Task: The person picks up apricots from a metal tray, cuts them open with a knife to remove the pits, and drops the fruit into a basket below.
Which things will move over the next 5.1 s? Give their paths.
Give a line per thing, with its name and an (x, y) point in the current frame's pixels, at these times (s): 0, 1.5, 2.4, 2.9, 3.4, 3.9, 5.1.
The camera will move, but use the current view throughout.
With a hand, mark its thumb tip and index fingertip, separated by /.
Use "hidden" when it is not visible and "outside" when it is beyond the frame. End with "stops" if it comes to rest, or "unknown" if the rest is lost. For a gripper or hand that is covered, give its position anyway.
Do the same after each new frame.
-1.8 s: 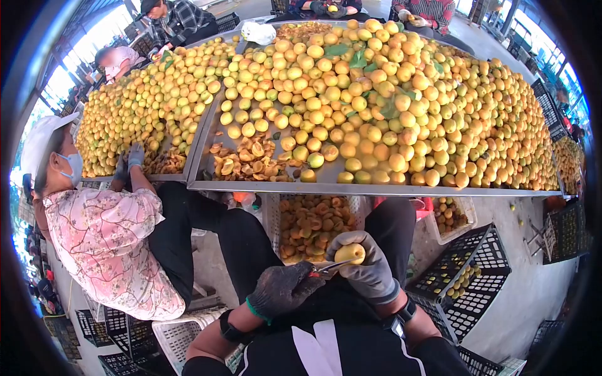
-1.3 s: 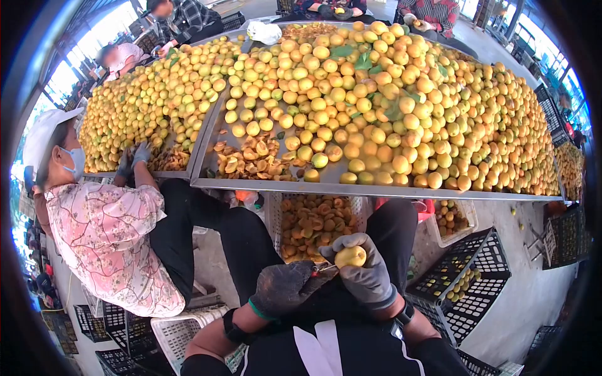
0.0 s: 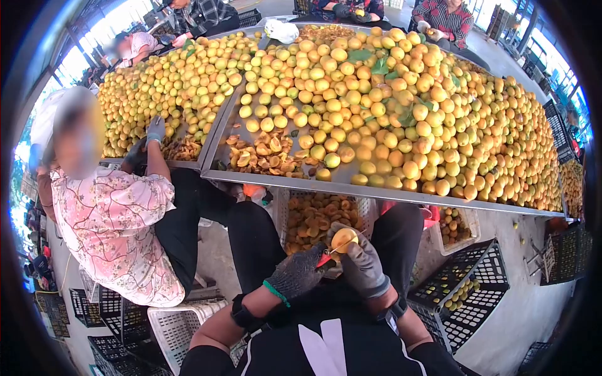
red-handled curved knife: (326, 257) (329, 257) (317, 245) (315, 244) (324, 243) (299, 222) (266, 229)
yellow apricot: (344, 241) (345, 247) (343, 241) (347, 247) (323, 295) (324, 272) (328, 261)
left hand: (331, 267)/(322, 252) (326, 267)/(335, 230) (336, 261)/(335, 243) (329, 261)/(329, 254) (339, 259)/(344, 244) (324, 222)/(321, 209) (290, 220)/(301, 220)
right hand: (354, 243)/(336, 227) (333, 258)/(334, 243) (343, 255)/(345, 225) (348, 240)/(344, 227) (317, 288)/(303, 281) (321, 267)/(316, 261) (334, 261)/(328, 247)

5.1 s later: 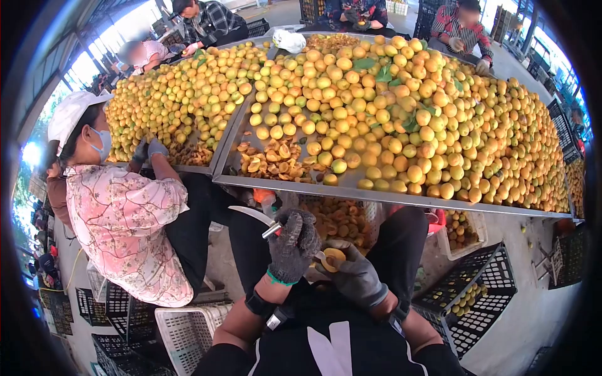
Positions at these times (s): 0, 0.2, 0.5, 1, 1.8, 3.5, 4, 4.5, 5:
red-handled curved knife: (274, 227) (269, 226) (264, 225) (281, 224) (281, 227) (227, 173) (237, 190) (247, 186) (289, 198)
yellow apricot: (333, 259) (328, 259) (325, 258) (322, 268) (329, 272) (298, 175) hidden hidden hidden
yellow apricot: (300, 119) (300, 119) (300, 119) (300, 119) (300, 119) (300, 119) (300, 119) (296, 117) (307, 153)
left hand: (297, 218)/(307, 219) (290, 217)/(300, 219) (283, 216)/(293, 216) (310, 229)/(310, 224) (301, 223)/(309, 227) (244, 156)/(248, 153) (252, 183)/(256, 186) (260, 182)/(263, 183) (299, 199)/(300, 200)
right hand: (339, 259)/(333, 246) (328, 263)/(324, 245) (321, 262)/(317, 247) (322, 266)/(317, 254) (317, 279)/(321, 268) (297, 180)/(291, 170) (312, 204)/(311, 198) (294, 119)/(295, 108) (303, 157)/(299, 146)

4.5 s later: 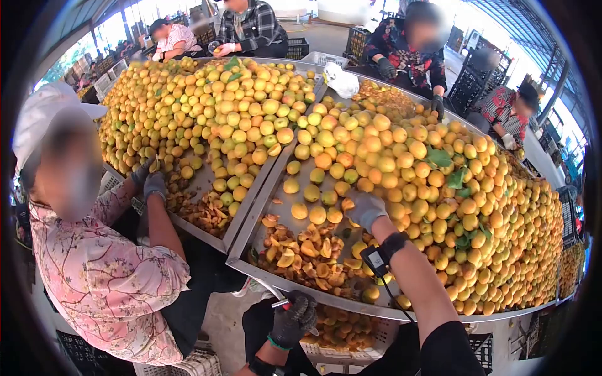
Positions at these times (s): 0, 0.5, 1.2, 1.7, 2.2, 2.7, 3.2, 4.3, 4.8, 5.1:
red-handled curved knife: (282, 301) (327, 312) (375, 368) outside outside outside (376, 374) outside outside outside
yellow apricot: (348, 204) (381, 299) (390, 373) outside outside outside (412, 375) outside outside (399, 373)
left hand: (301, 301)/(304, 302) (339, 318)/(338, 315) outside/(368, 370) outside outside outside/(369, 374) outside/(378, 366) outside outside/(374, 374) outside/(363, 368)
right hand: (346, 207)/(349, 190) (382, 313)/(371, 283) outside/(388, 362) outside outside outside outside/(416, 366) outside outside/(401, 374) outside/(397, 363)

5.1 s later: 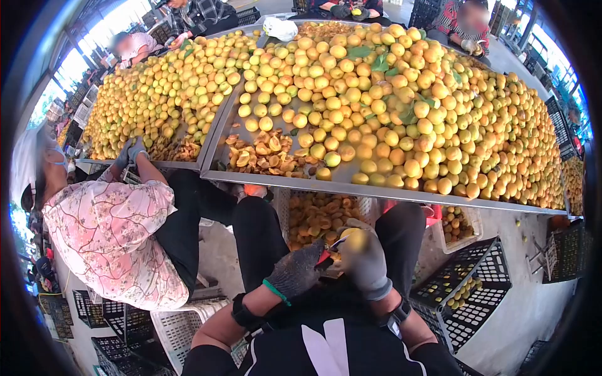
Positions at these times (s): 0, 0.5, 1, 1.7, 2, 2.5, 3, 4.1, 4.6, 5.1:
red-handled curved knife: (328, 252) (321, 248) (324, 261) (329, 256) (328, 260) (326, 259) (330, 265) (306, 229) (300, 229) (301, 225)
yellow apricot: (353, 240) (356, 241) (352, 244) (345, 247) (348, 247) (345, 246) (353, 245) (341, 244) (353, 240) (325, 285)
left hand: (328, 264)/(320, 241) (323, 262)/(313, 240) (316, 270)/(319, 249) (317, 259)/(321, 243) (322, 267)/(325, 244) (319, 264)/(324, 244) (326, 275)/(326, 262) (329, 240)/(333, 230) (319, 238)/(322, 230) (326, 233)/(335, 225)
right hand: (350, 242)/(347, 227) (363, 250)/(355, 226) (357, 255)/(353, 226) (337, 254)/(339, 232) (337, 254)/(333, 236) (339, 255)/(338, 231) (351, 262)/(348, 227) (352, 246)/(347, 234) (353, 247)/(352, 230) (331, 272)/(313, 277)

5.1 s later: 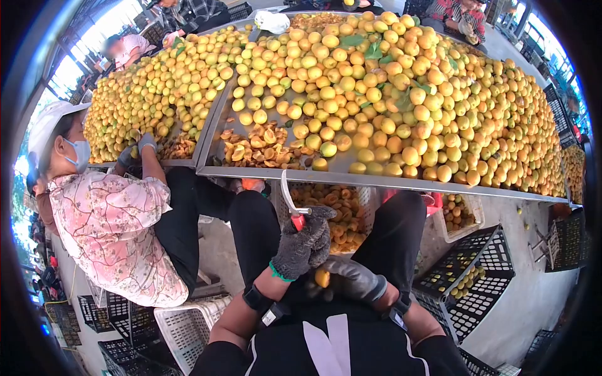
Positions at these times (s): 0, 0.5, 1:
red-handled curved knife: (295, 215) (286, 211) (283, 217)
yellow apricot: (323, 277) (329, 271) (328, 261)
left hand: (321, 222)/(330, 213) (307, 214)/(316, 198) (302, 209)/(317, 208)
right hand: (329, 263)/(310, 269) (337, 252)/(316, 261) (337, 246)/(319, 255)

